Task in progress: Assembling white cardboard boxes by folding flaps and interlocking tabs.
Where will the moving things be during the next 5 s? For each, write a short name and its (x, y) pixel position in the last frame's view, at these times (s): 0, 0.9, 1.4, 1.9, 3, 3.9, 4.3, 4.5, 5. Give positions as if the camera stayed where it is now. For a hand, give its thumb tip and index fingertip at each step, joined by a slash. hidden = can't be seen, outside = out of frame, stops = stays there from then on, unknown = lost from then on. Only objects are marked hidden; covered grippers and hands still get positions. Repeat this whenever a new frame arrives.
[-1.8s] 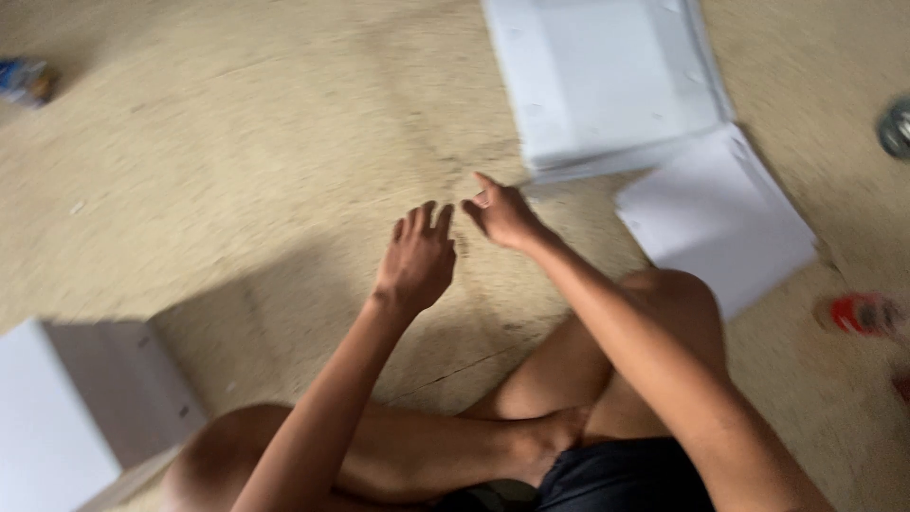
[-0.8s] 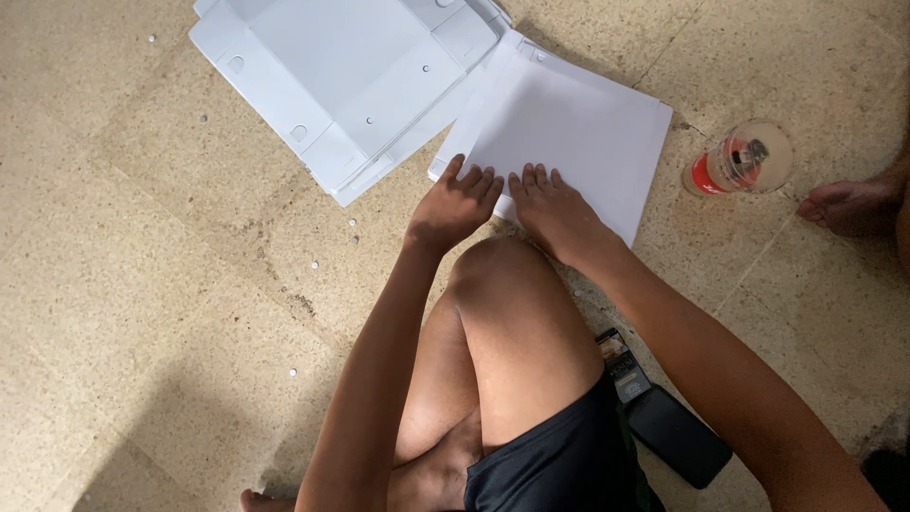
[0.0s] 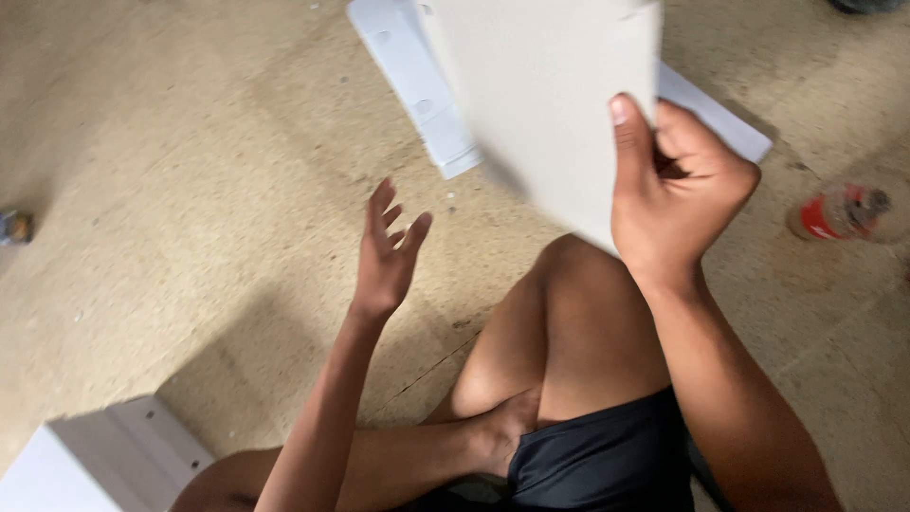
white cardboard box lid sheet: (547, 107) (305, 283) (296, 299) (283, 294) (212, 311) outside outside outside (195, 336)
white cardboard box lid sheet: hidden hidden hidden hidden hidden (488, 96) (579, 53) (592, 149) (548, 150)
left hand: (428, 223)/(388, 186) (321, 329)/(316, 326) (314, 328)/(306, 324) (300, 321)/(294, 320) (340, 324)/(313, 285) (156, 371)/(131, 381) (145, 374)/(122, 384) (140, 373)/(124, 376) (333, 332)/(338, 319)
right hand: (617, 108)/(612, 113) (419, 243)/(427, 217) (415, 256)/(420, 230) (409, 241)/(409, 229) (378, 290)/(364, 249) (604, 108)/(605, 95) (630, 154)/(602, 126) (601, 230)/(593, 210) (362, 285)/(368, 259)

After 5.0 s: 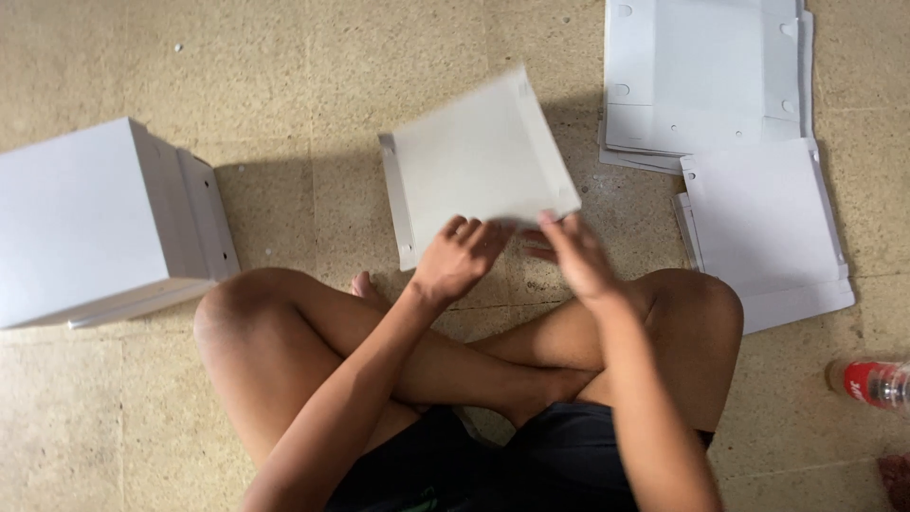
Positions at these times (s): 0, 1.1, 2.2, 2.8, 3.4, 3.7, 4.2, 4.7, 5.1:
white cardboard box lid sheet: (476, 168) (441, 181) (423, 181) (428, 173) (431, 173) (426, 178) (431, 179) (428, 199) (444, 214)
left hand: (488, 238)/(504, 230) (494, 248)/(488, 250) (491, 245)/(493, 232) (497, 230)/(496, 215) (501, 232)/(499, 218) (488, 235)/(495, 222) (477, 243)/(486, 237) (486, 257)/(499, 251) (494, 274)/(498, 260)
right hand: (549, 216)/(549, 197) (516, 239)/(512, 233) (501, 243)/(501, 233) (508, 222)/(509, 212) (505, 226)/(512, 211) (503, 234)/(513, 208) (493, 244)/(503, 221) (501, 250)/(506, 243) (506, 239)/(520, 221)

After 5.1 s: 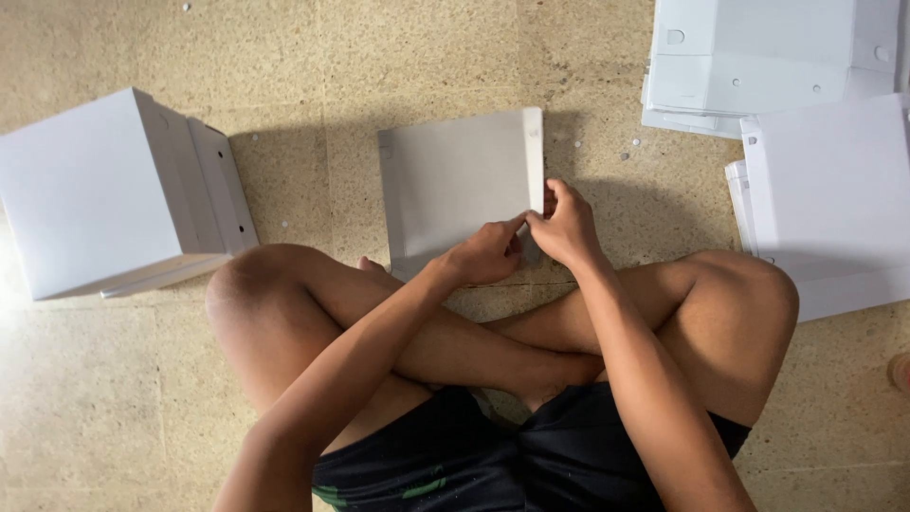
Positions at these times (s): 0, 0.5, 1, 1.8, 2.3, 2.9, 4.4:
white cardboard box lid sheet: (461, 192) (474, 228) (487, 232) (475, 222) (477, 223) (480, 222) (469, 230)
left hand: (515, 256)/(520, 239) (519, 156)/(541, 142) (556, 178)/(563, 172) (545, 180)/(541, 174) (548, 183)/(540, 175) (540, 179)/(542, 173) (537, 190)/(542, 189)
right hand: (527, 217)/(544, 195) (549, 187)/(552, 177) (552, 187)/(547, 182) (557, 173)/(553, 172) (554, 175)/(550, 170) (557, 185)/(556, 171) (547, 186)/(550, 180)

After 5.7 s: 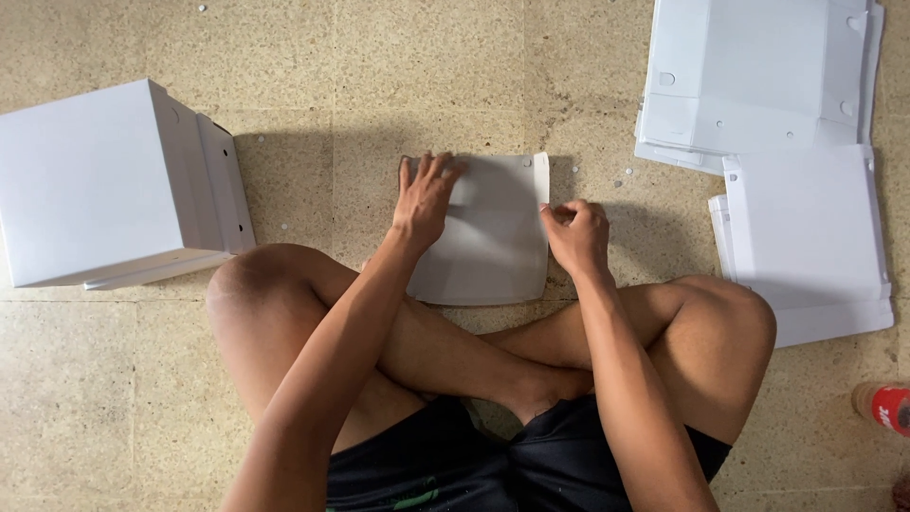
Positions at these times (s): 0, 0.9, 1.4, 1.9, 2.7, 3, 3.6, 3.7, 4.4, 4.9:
white cardboard box lid sheet: (476, 230) (475, 232) (456, 206) (472, 171) (472, 161) (463, 163) (463, 162) (465, 166) (456, 162) (463, 156)
left hand: (434, 208)/(463, 169) (521, 194)/(535, 174) (533, 204)/(540, 194) (508, 240)/(528, 211) (512, 244)/(509, 229) (516, 246)/(511, 226) (518, 228)/(517, 216) stops
right hand: (544, 210)/(564, 215) (561, 212)/(557, 199) (542, 223)/(539, 215) (545, 221)/(541, 235) (528, 228)/(531, 220) (525, 234)/(528, 217) (529, 225)/(533, 206) (528, 224)/(531, 207) (524, 233)/(523, 220) (520, 230)/(529, 221)

